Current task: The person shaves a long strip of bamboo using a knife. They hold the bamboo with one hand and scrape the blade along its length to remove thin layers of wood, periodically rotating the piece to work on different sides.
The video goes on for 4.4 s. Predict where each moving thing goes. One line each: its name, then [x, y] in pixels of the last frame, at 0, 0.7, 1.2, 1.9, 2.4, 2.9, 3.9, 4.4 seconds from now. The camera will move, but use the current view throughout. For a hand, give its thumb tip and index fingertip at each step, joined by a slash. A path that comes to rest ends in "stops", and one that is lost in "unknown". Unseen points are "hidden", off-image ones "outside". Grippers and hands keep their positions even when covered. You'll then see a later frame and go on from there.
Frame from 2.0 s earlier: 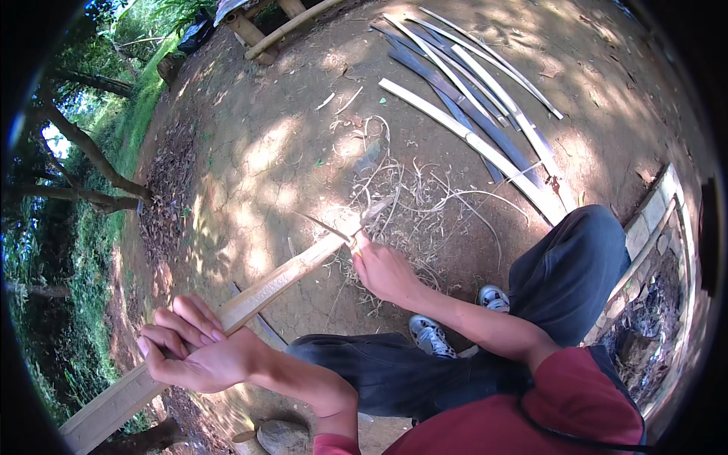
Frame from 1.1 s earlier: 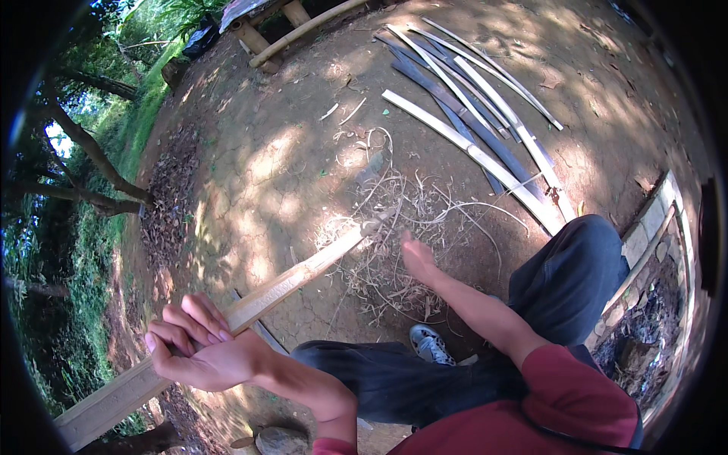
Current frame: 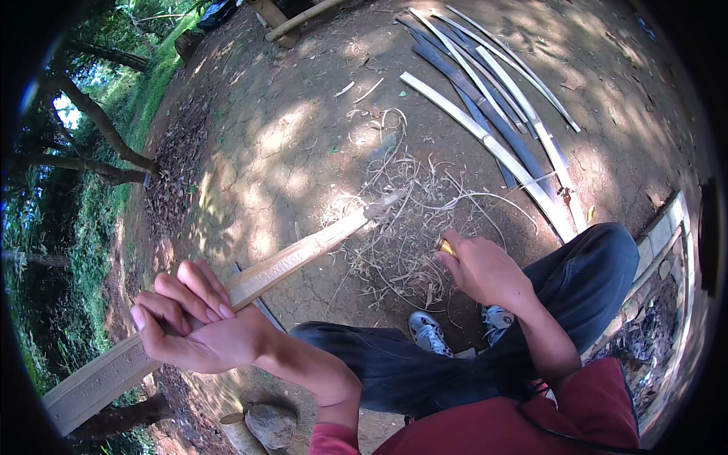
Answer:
long pale bamboo strip: [241, 290] [257, 304] [256, 299] [255, 297] [252, 285] [253, 292] [268, 293] [282, 303]
yellow-handled knife: [444, 245] [333, 256] [342, 251] [324, 272] [331, 248] [323, 264] [342, 246] [351, 251]
left hand: [132, 311]/[182, 325] [144, 331]/[193, 344] [145, 330]/[192, 345] [145, 328]/[185, 346] [139, 315]/[180, 337] [141, 323]/[182, 344] [143, 330]/[192, 350] [156, 342]/[212, 353]
right hand: [443, 255]/[455, 248] [361, 282]/[374, 267] [362, 276]/[374, 263] [361, 296]/[372, 280] [362, 269]/[373, 256] [354, 295]/[366, 279] [372, 271]/[379, 253] [374, 284]/[383, 270]

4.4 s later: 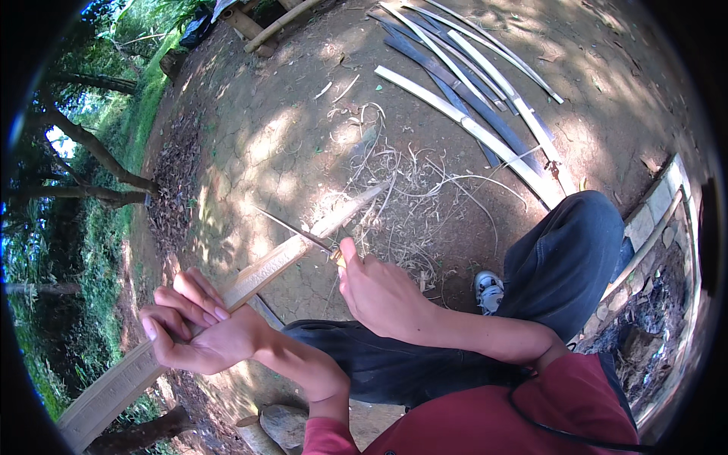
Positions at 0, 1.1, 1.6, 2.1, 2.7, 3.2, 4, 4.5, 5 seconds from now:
long pale bamboo strip: [239, 289] [228, 284] [230, 287] [233, 306] [236, 293] [238, 286] [234, 296] [219, 286] [210, 287]
yellow-handled knife: [318, 243] [329, 229] [321, 239] [307, 247] [323, 246] [339, 231] [325, 236] [349, 219] [340, 222]
right hand: [343, 273]/[352, 259] [352, 265]/[343, 252] [353, 269]/[357, 248] [365, 257]/[371, 243] [360, 268]/[364, 255] [366, 260]/[372, 251] [361, 254]/[369, 242] [366, 239]/[373, 227] [359, 246]/[366, 235]

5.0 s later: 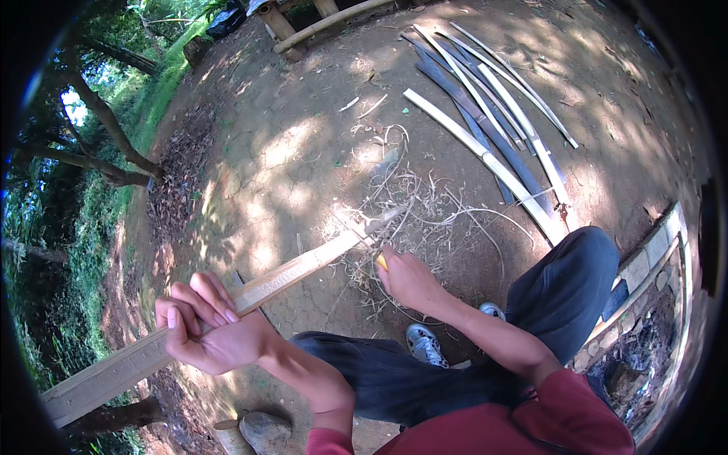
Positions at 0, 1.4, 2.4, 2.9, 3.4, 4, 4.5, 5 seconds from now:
long pale bamboo strip: [248, 296] [248, 296] [243, 305] [218, 305] [214, 302] [215, 264] [212, 299] [212, 284]
yellow-handled knife: [366, 241] [365, 237] [429, 299] [456, 358] [443, 381] [495, 386] [537, 387] [556, 397]
left hand: [167, 316]/[197, 333] [169, 299]/[195, 318] [165, 318]/[186, 335] [163, 310]/[184, 322] [165, 296]/[184, 311] [154, 233]/[177, 248] [160, 280]/[181, 300] [157, 260]/[180, 279]
right hand: [382, 267]/[390, 257] [393, 246]/[400, 235] [423, 312]/[423, 307] [471, 391]/[473, 358] [471, 396]/[476, 368] [547, 440]/[565, 434] [514, 417]/[524, 390] [545, 419]/[550, 419]

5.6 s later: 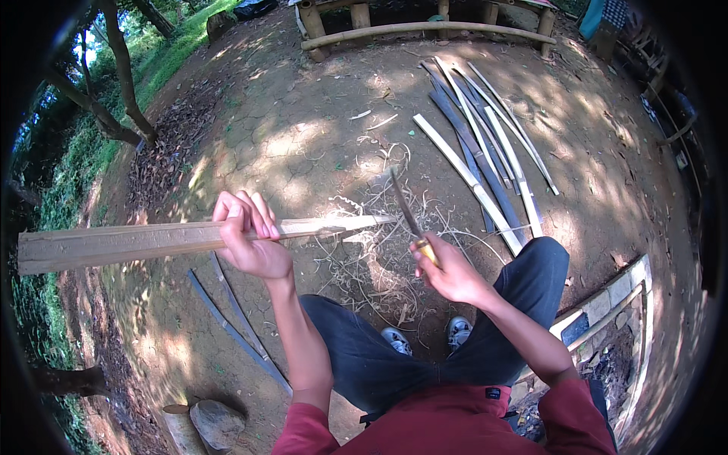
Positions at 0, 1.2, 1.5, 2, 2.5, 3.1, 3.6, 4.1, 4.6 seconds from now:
long pale bamboo strip: [279, 229] [327, 197] [335, 199] [337, 212] [318, 222] [321, 225] [317, 223] [314, 226] [314, 220]
yellow-handled knife: [413, 225] [367, 226] [374, 227] [384, 223] [375, 229] [387, 235] [386, 234] [366, 232] [392, 232]
left hand: [226, 204]/[243, 226] [276, 184]/[276, 208] [284, 183]/[285, 210] [280, 194]/[286, 223] [260, 214]/[264, 238] [267, 217]/[271, 240] [262, 212]/[268, 234] [262, 214]/[267, 238] [256, 211]/[263, 234]
right hand: [420, 259]/[419, 255] [378, 243]/[383, 236] [381, 249]/[386, 240] [386, 245]/[390, 237] [379, 252]/[382, 243] [386, 249]/[391, 240] [389, 246]/[395, 241] [380, 251]/[383, 244] [389, 245]/[394, 237]

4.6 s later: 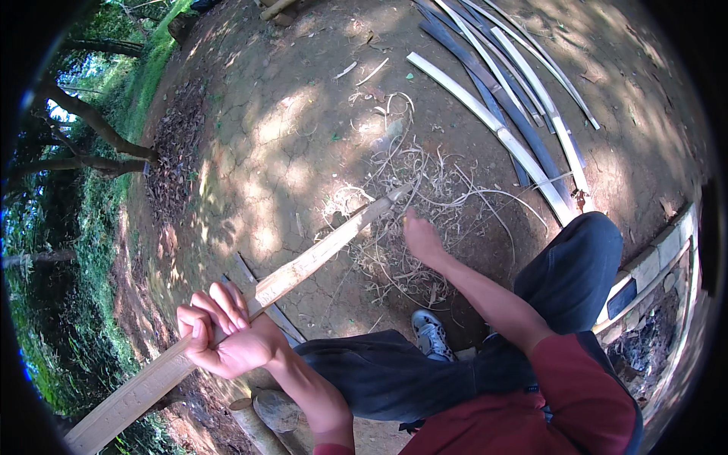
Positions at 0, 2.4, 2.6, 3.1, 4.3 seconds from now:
long pale bamboo strip: [259, 296] hidden hidden [242, 280] [223, 293]
yellow-handled knife: [403, 212] [421, 218] [567, 243] [576, 390] [383, 206]
right hand: [402, 228]/[406, 216] [430, 227]/[431, 219] [541, 291]/[542, 292] [551, 402]/[555, 402] [404, 231]/[408, 218]

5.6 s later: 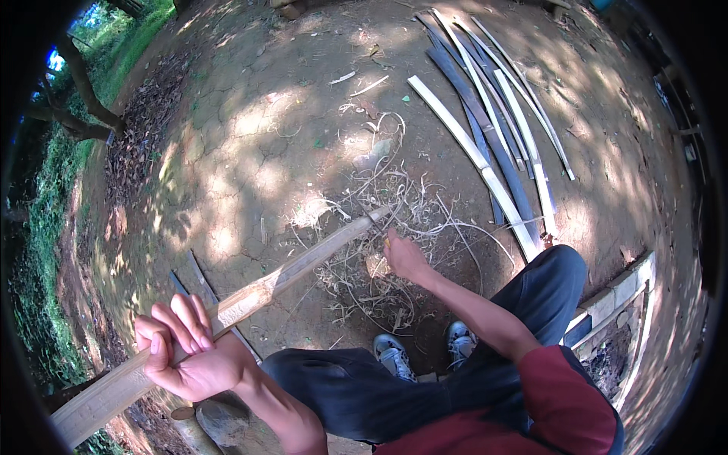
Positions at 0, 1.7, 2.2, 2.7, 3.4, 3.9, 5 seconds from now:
yellow-handled knife: [381, 230] [392, 209] [364, 237] [339, 248] [328, 256] [367, 234] [376, 232]
left hand: [151, 339]/[172, 353] [138, 330]/[165, 350] [136, 329]/[167, 349] [125, 349]/[152, 340] [126, 363]/[158, 350] [124, 361]/[160, 345] [125, 351]/[163, 338]
right hand: [386, 244]/[390, 240] [395, 228]/[399, 225] [376, 258]/[380, 248] [360, 271]/[364, 259] [359, 274]/[362, 258] [377, 254]/[381, 247] [384, 245]/[388, 238]

